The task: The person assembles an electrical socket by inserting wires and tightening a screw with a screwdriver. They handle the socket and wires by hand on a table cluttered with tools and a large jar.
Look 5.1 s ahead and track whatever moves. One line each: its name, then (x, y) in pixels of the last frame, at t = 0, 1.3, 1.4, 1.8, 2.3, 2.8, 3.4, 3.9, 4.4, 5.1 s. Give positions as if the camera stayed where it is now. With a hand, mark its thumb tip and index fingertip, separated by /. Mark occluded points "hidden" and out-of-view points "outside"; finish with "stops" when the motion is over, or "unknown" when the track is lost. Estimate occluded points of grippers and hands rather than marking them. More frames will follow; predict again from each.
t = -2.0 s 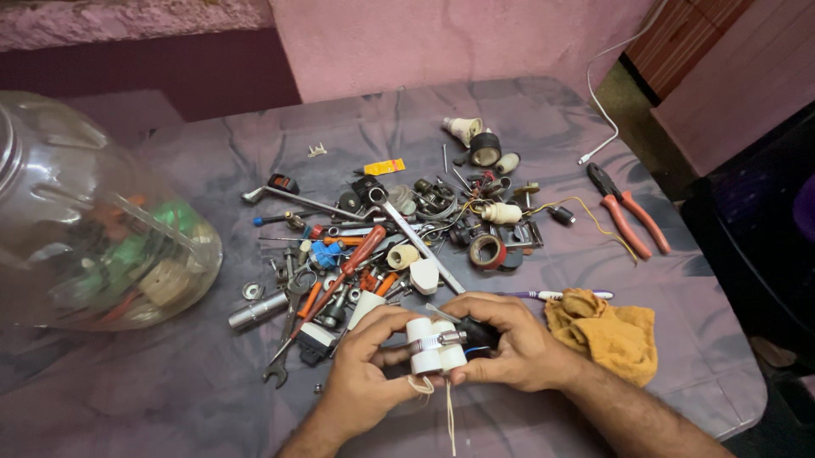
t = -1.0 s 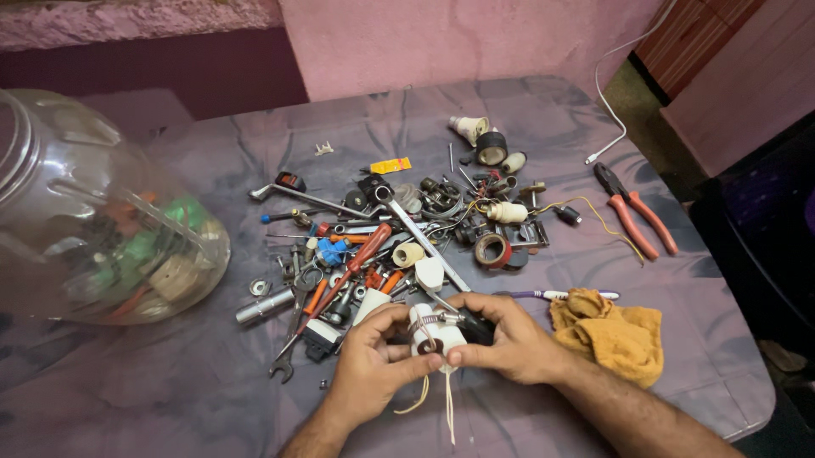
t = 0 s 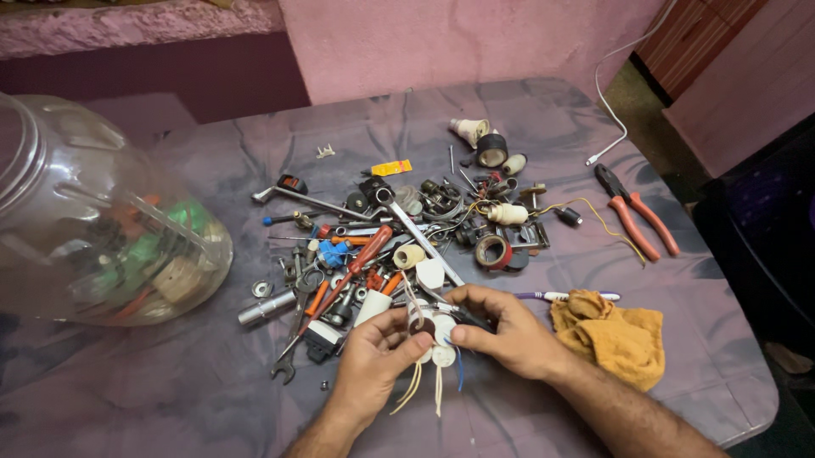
bundle of white capacitors with wires and a metal hose clamp: (433, 336) (441, 331) (445, 337) (439, 342) (450, 333) (443, 339) (441, 330) (444, 335) (438, 340) (444, 333)
black-handled screwdriver: (458, 313) (470, 317) (471, 320) (469, 325) (480, 309) (471, 321) (473, 311) (469, 315) (476, 318) (477, 313)
left hand: (425, 339)/(427, 317) (437, 365)/(424, 309) (440, 372)/(429, 313) (446, 383)/(432, 318) (425, 347)/(409, 296) (450, 366)/(429, 298) (457, 368)/(422, 303) (449, 364)/(421, 308) (427, 333)/(423, 307) (451, 362)/(422, 304)
right hand: (452, 333)/(440, 306) (448, 364)/(441, 310) (452, 376)/(441, 316) (453, 376)/(450, 322) (458, 335)/(451, 322) (449, 334)/(456, 331) (453, 339)/(459, 303) (452, 348)/(454, 309) (460, 386)/(457, 304) (460, 377)/(454, 298)

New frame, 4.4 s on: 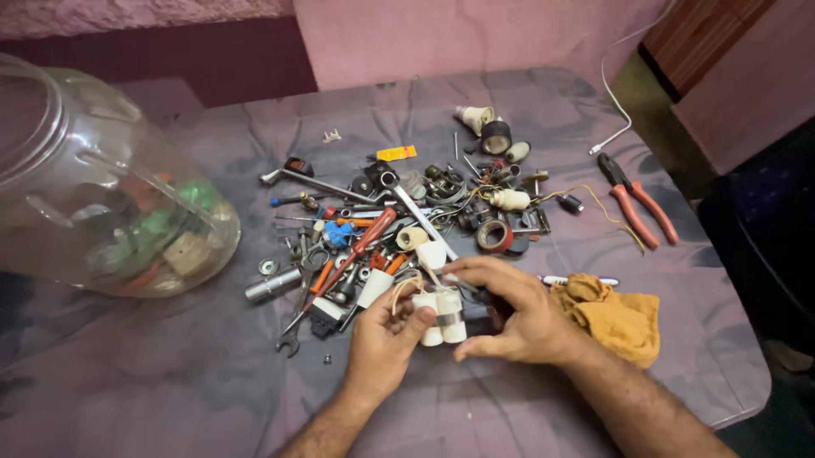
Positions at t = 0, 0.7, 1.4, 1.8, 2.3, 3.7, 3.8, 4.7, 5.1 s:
bundle of white capacitors with wires and a metal hose clamp: (439, 317) (445, 308) (446, 307) (448, 324) (417, 304) (418, 304) (422, 304) (425, 307) (432, 313)
black-handled screwdriver: (476, 293) (478, 288) (482, 290) (477, 311) (449, 286) (462, 316) stops
left hand: (428, 309)/(425, 286) (451, 335)/(425, 279) (454, 338)/(422, 279) (458, 341)/(433, 290) (436, 322)/(399, 273) (441, 326)/(404, 278) (441, 328)/(407, 279) (431, 325)/(407, 282) (432, 341)/(421, 290)
right hand: (460, 358)/(458, 280) (460, 349)/(455, 275) (486, 326)/(457, 264) (474, 336)/(441, 292) (471, 313)/(450, 276) unknown

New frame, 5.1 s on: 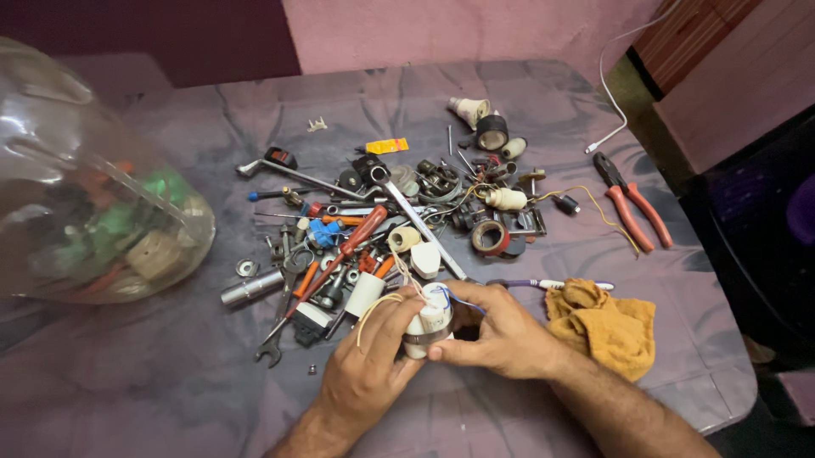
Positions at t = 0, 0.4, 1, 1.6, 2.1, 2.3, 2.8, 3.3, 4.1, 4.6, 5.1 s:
bundle of white capacitors with wires and a metal hose clamp: (427, 322) (424, 315) (435, 299) (420, 316) (422, 319) (424, 323) (426, 318) (425, 298) (424, 305) stops
left hand: (425, 351)/(416, 299) (421, 339)/(417, 299) (430, 363)/(325, 267) (427, 343)/(400, 278) (433, 345)/(399, 284) (439, 345)/(402, 287) (434, 348)/(414, 293) (419, 322)/(401, 275) (419, 326)/(407, 284) (413, 312)/(411, 293) (411, 316)/(405, 285)
right hand: (432, 353)/(417, 300) (427, 348)/(411, 289) (437, 331)/(425, 269) (424, 340)/(422, 278) (434, 355)/(423, 279) (443, 347)/(419, 281) (441, 309)/(426, 271) (444, 306)/(429, 263) (440, 315)/(423, 276) (442, 356)/(422, 265) (438, 329)/(423, 269)

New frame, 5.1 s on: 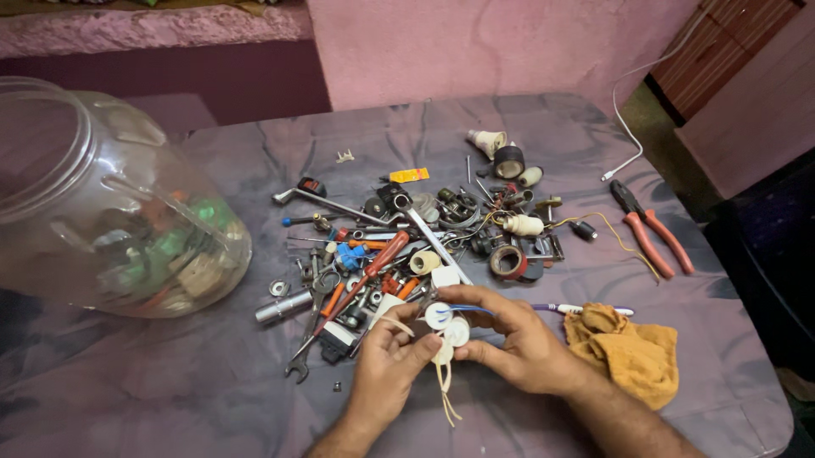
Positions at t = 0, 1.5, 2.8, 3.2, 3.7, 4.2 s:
bundle of white capacitors with wires and a metal hose clamp: (444, 331) (439, 338) (451, 350) (454, 356) (451, 350) (440, 343)
left hand: (432, 339)/(427, 310) (415, 320)/(437, 324) (455, 372)/(432, 311) (454, 383)/(437, 318) (455, 376)/(433, 314) (460, 378)/(431, 316)
right hand: (457, 352)/(444, 295) (458, 358)/(444, 306) (460, 408)/(455, 313) (461, 404)/(457, 323) (459, 391)/(450, 317) (456, 383)/(451, 310)

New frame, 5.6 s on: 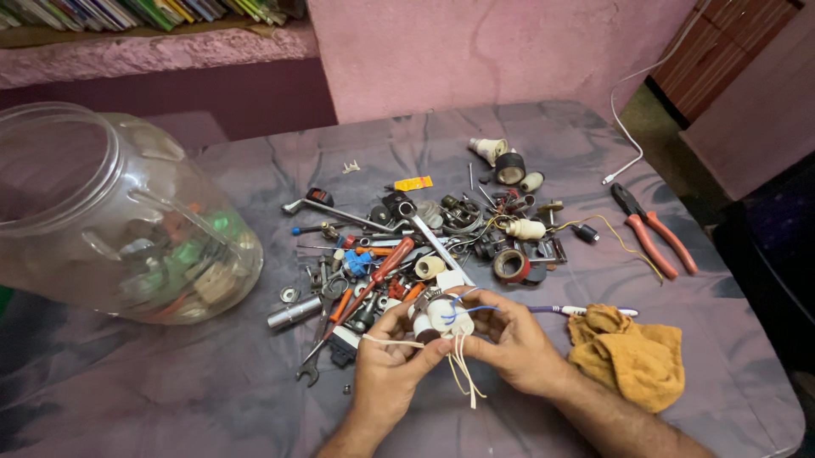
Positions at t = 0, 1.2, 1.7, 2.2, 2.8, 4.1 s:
bundle of white capacitors with wires and a metal hose clamp: (441, 322) (448, 348) (447, 356) (446, 347) (451, 357) (439, 381)
left hand: (446, 344)/(430, 300) (457, 374)/(441, 312) (451, 384)/(436, 322) (460, 379)/(437, 318) (432, 341)/(428, 331) (404, 410)/(411, 358)
right hand: (456, 342)/(450, 301) (466, 376)/(454, 305) (464, 394)/(454, 317) (460, 386)/(452, 311) (462, 400)/(449, 330) (464, 418)/(444, 353)

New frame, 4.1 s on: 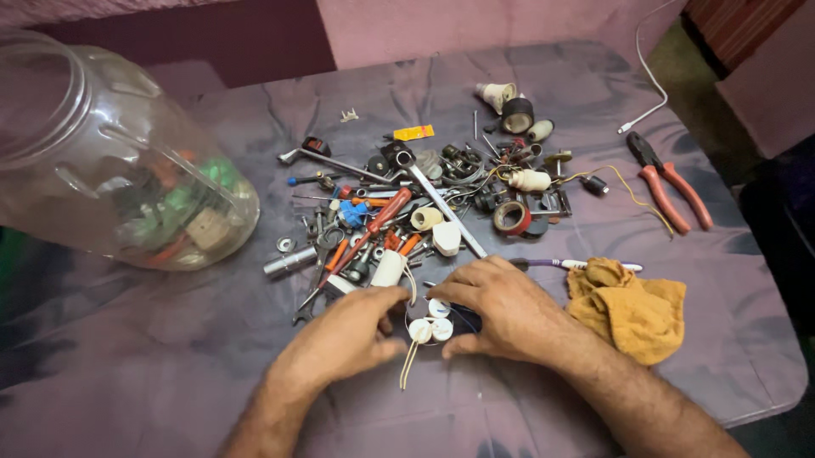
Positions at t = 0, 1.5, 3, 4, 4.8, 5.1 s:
bundle of white capacitors with wires and a metal hose clamp: (429, 322) (430, 313) (438, 306) (439, 314) (439, 305) (435, 305)
left hand: (395, 348)/(403, 301) (433, 346)/(413, 283) (440, 291)/(439, 285) (398, 309)/(400, 297) (432, 269)/(435, 257) (439, 271)/(439, 255)
right hand: (451, 357)/(433, 295) (460, 350)/(455, 288) (472, 297)/(461, 279) (486, 285)/(489, 277) (467, 262)/(453, 254) (463, 270)/(454, 255)

